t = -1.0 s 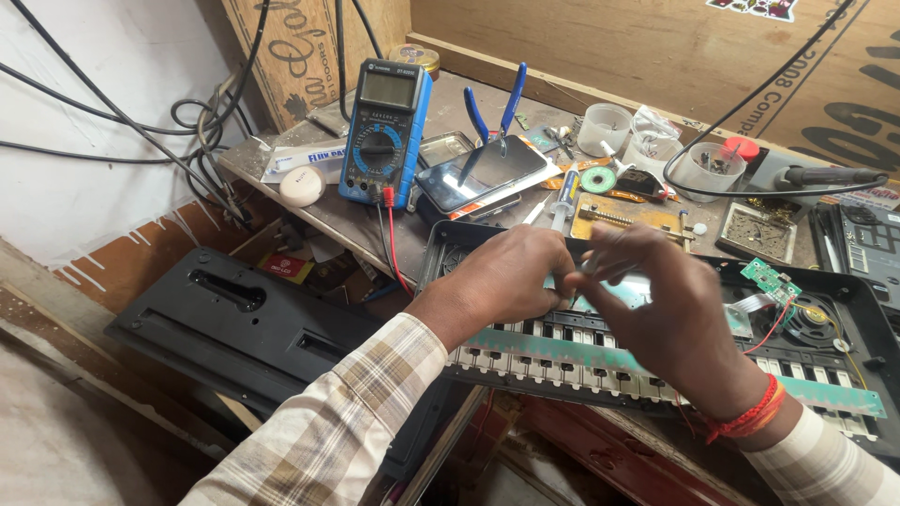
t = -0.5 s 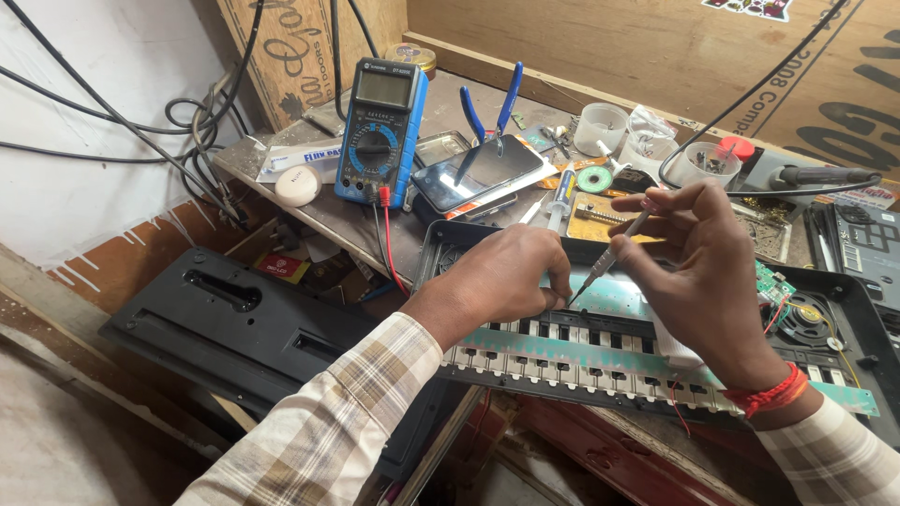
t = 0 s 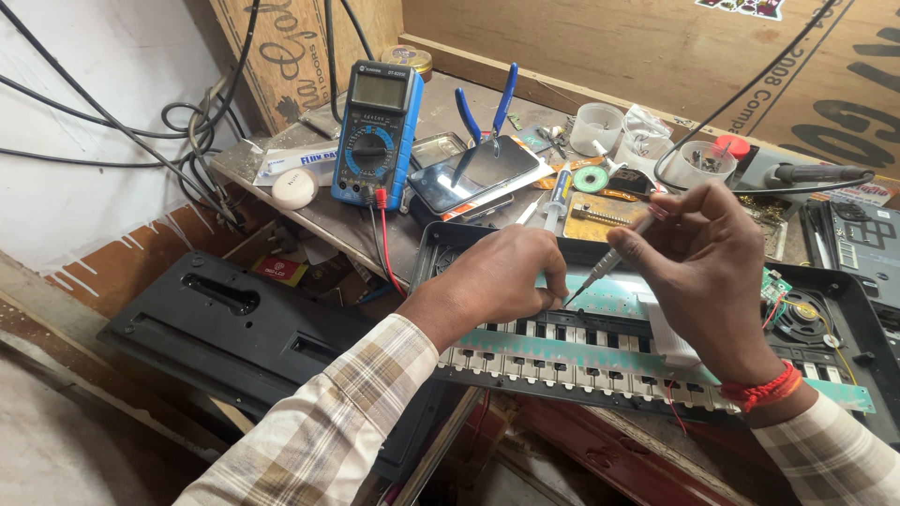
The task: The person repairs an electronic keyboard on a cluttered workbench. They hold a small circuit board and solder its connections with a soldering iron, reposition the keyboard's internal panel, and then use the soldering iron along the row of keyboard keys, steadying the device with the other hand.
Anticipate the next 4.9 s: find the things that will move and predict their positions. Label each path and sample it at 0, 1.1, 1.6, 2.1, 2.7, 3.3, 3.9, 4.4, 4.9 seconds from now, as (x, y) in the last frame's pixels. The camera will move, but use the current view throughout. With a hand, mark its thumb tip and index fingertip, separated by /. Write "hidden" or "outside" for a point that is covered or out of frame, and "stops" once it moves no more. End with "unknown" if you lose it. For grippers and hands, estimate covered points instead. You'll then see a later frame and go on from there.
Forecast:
right hand: (622, 231)/(655, 217) (614, 243)/(641, 216) (613, 238)/(647, 218) (602, 251)/(632, 215) (603, 246)/(646, 218) (607, 243)/(651, 223) (609, 244)/(642, 214) (610, 241)/(662, 223) (603, 254)/(626, 209)

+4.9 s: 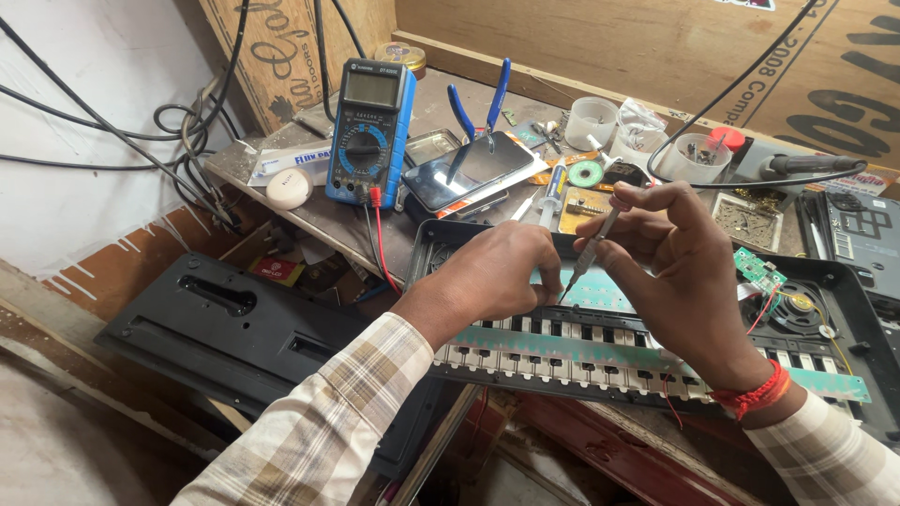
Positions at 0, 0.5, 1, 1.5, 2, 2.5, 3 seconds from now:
small silver precision screwdriver: (592, 246) (605, 253) (596, 249) (607, 251) (607, 258) (600, 249) (608, 258)
left hand: (539, 302)/(551, 296) (546, 305)/(550, 296) (545, 303)/(551, 296) (546, 303)/(552, 297) (546, 304)/(550, 295) (545, 298)/(551, 289) (450, 267)/(448, 263)
right hand: (598, 248)/(621, 203) (602, 237)/(644, 209) (601, 244)/(628, 203) (613, 235)/(642, 207) (598, 240)/(652, 216) (593, 252)/(630, 202) (597, 258)/(646, 222)

